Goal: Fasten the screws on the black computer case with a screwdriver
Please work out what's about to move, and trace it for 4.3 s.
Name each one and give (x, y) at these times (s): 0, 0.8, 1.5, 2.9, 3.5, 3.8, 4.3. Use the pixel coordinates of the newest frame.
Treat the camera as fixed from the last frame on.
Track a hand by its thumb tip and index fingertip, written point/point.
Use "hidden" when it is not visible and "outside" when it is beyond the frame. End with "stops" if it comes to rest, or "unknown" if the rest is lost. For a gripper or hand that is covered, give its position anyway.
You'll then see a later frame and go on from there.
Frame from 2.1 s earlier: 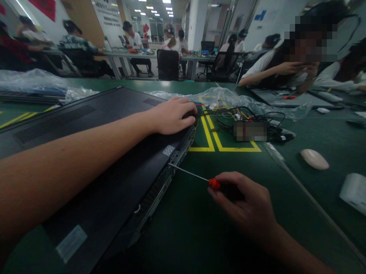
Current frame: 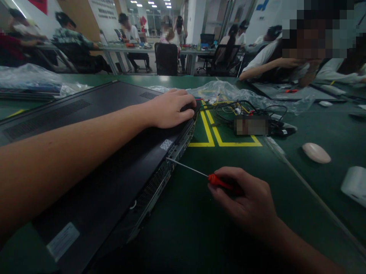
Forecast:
red and black screwdriver: (213, 179) (215, 177) (215, 177) (216, 177) (216, 176) (215, 179) (219, 173)
right hand: (212, 184)/(212, 177) (215, 182)/(215, 176) (215, 180)/(214, 175) (217, 181)/(214, 177) (217, 180)/(212, 177) (213, 185)/(216, 176) (224, 178)/(215, 171)

